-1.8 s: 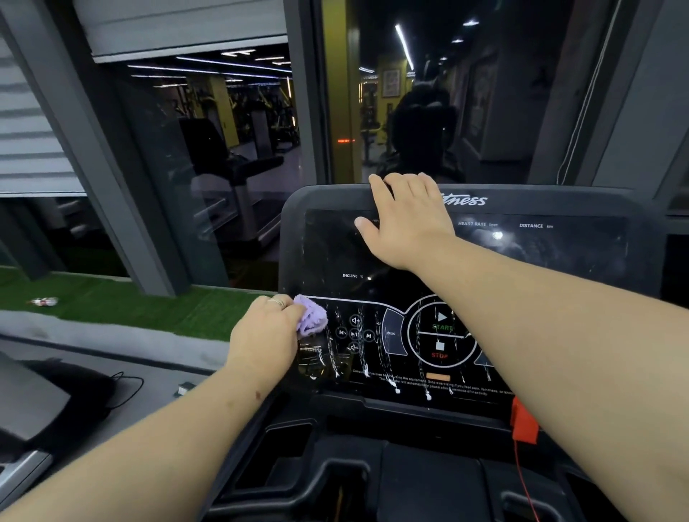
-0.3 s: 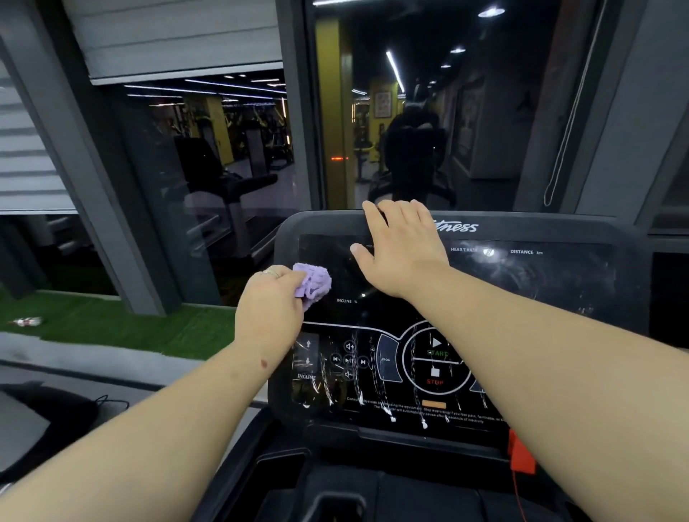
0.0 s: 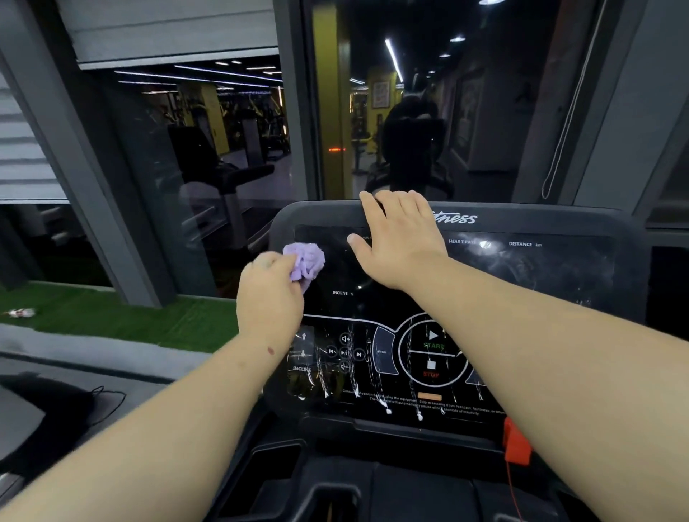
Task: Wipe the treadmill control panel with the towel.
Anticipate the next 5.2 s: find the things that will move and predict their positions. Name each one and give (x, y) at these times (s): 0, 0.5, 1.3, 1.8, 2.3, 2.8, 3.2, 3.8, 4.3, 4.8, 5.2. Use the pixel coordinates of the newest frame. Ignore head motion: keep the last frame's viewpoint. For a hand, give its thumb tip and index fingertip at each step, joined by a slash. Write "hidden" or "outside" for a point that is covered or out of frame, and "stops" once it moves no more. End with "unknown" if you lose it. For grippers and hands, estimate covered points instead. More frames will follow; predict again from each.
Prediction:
small purple towel: (305, 263) (323, 296) (379, 310) (383, 312) (456, 286) (403, 324) (420, 286) (429, 304) (427, 315) (443, 299) (436, 322)
left hand: (291, 283)/(290, 287) (302, 321)/(307, 317) (367, 325)/(373, 319) (360, 307)/(376, 283) (386, 329)/(399, 253) (385, 326)/(397, 253) (386, 328)/(397, 252) (386, 328)/(396, 252) (380, 320)/(410, 244) (390, 318)/(414, 241) (392, 319)/(413, 243)
right hand: (354, 234)/(371, 194) (367, 229)/(369, 191) (394, 255)/(370, 227) (400, 327)/(401, 313) (483, 298)/(470, 272) (428, 324)/(415, 320) (448, 286)/(442, 295) (462, 303)/(451, 300) (458, 322)/(447, 320) (477, 301)/(467, 301) (471, 340)/(462, 333)

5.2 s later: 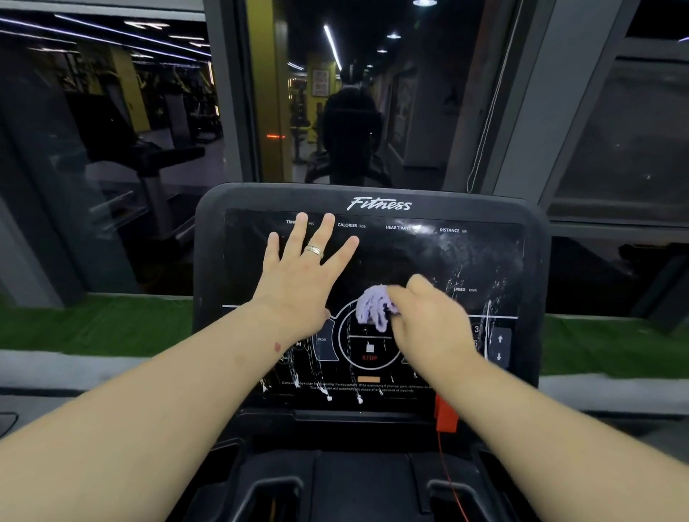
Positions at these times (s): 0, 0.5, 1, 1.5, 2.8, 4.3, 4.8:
small purple towel: (375, 307) (347, 310) (385, 276) (407, 303) (445, 283) (495, 258) (480, 300)
left hand: (332, 306)/(352, 229) (333, 306)/(335, 223) (332, 307)/(337, 225) (386, 279)/(410, 198) (406, 291)/(423, 204) (402, 289)/(436, 208) (437, 292)/(457, 200)
right hand: (407, 322)/(399, 316) (380, 336)/(372, 317) (419, 284)/(408, 279) (438, 326)/(429, 314) (474, 301)/(467, 295) (518, 269)/(510, 266) (506, 322)/(501, 315)

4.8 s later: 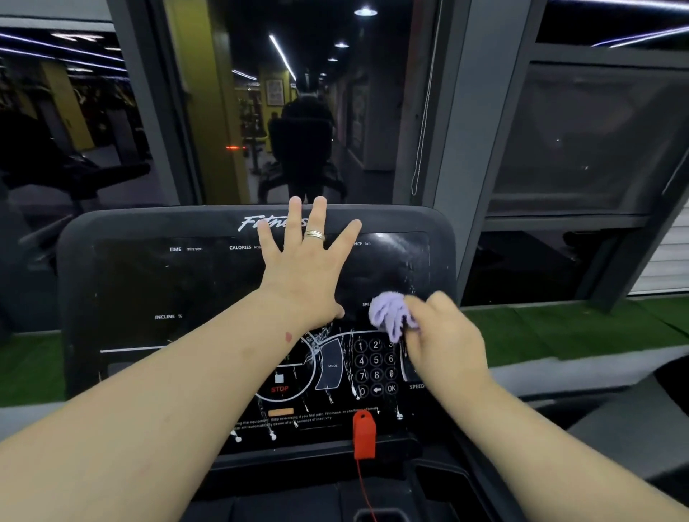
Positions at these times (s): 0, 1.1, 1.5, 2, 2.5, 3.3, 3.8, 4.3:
small purple towel: (391, 313) (414, 240) (403, 304) (388, 340) (396, 325) (389, 328) (383, 372) (400, 349)
left hand: (346, 309)/(355, 213) (350, 310)/(354, 207) (347, 307)/(353, 220) (348, 351)/(348, 265) (334, 348)/(347, 274) (325, 352)/(347, 276) (322, 355)/(346, 277) (331, 361)/(349, 284)
right hand: (418, 334)/(411, 327) (440, 252)/(435, 258) (426, 313)/(424, 317) (416, 363)/(409, 360) (427, 337)/(422, 340) (416, 350)/(410, 351) (409, 383)/(404, 378) (423, 372)/(415, 371)

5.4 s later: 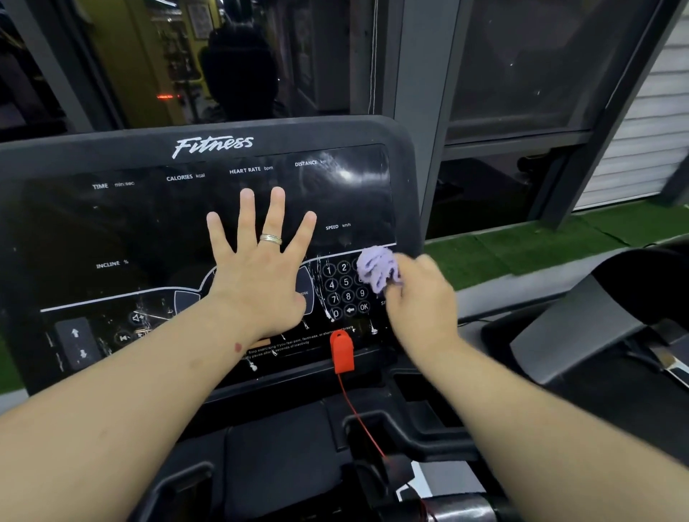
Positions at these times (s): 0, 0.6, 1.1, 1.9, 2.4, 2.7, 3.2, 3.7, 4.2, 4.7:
small purple towel: (377, 267) (361, 313) (332, 222) (312, 264) (295, 312) (291, 298) (313, 284) (324, 262) (311, 269) (328, 234)
left hand: (300, 290)/(308, 208) (295, 289)/(309, 208) (267, 276)/(292, 202) (247, 258)/(268, 181) (246, 256)/(265, 180) (242, 258)/(266, 180) stops
right hand: (399, 285)/(391, 280) (391, 320)/(375, 307) (361, 231)/(349, 219) (342, 279)/(333, 274) (326, 316)/(312, 313) (321, 312)/(307, 302) (339, 289)/(321, 275) (336, 281)/(339, 273) (324, 289)/(317, 251) (354, 255)/(336, 226)

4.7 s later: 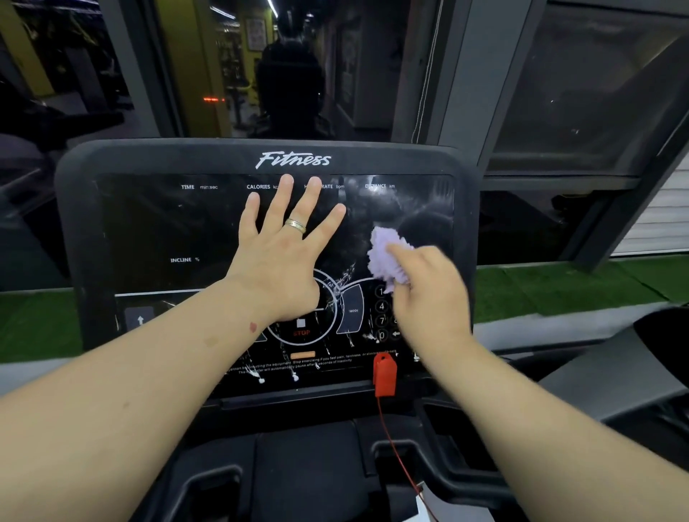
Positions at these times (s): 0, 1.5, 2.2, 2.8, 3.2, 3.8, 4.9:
small purple towel: (386, 256) (377, 272) (349, 306) (325, 275) (327, 272) (340, 264) (370, 279)
left hand: (304, 274)/(338, 200) (306, 275)/(337, 199) (302, 265)/(337, 203) (293, 250)/(321, 252) (285, 244)/(318, 242) (319, 249)/(337, 242) (299, 273)/(324, 202)
right hand: (410, 281)/(395, 249) (397, 292)/(379, 278) (373, 316)/(341, 295) (352, 309)/(331, 274) (352, 286)/(353, 291) (348, 285)/(342, 258) (394, 288)/(378, 273)

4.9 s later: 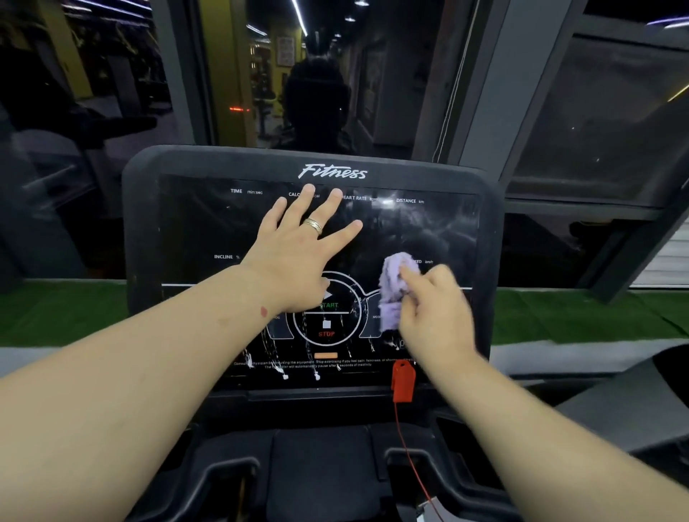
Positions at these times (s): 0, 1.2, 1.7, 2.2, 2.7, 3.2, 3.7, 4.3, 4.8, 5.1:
small purple towel: (395, 287) (315, 335) (360, 312) (343, 338) (419, 328) (366, 333) (365, 285) (320, 310) (314, 309) (323, 293)
left hand: (329, 277)/(359, 212) (311, 262)/(351, 221) (309, 262)/(351, 220) (306, 266)/(352, 221) (333, 289)/(361, 225) (346, 296)/(380, 240) (307, 273)/(359, 234) (281, 268)/(306, 223) (258, 274)/(300, 228) (258, 271)/(297, 228)
right hand: (417, 297)/(403, 282) (332, 340)/(315, 317) (383, 321)/(369, 295) (368, 344)/(348, 321) (446, 326)/(422, 311) (380, 343)/(367, 330) (380, 293)/(369, 281) (338, 313)/(329, 307) (337, 316)/(323, 308) (345, 296)/(330, 288)

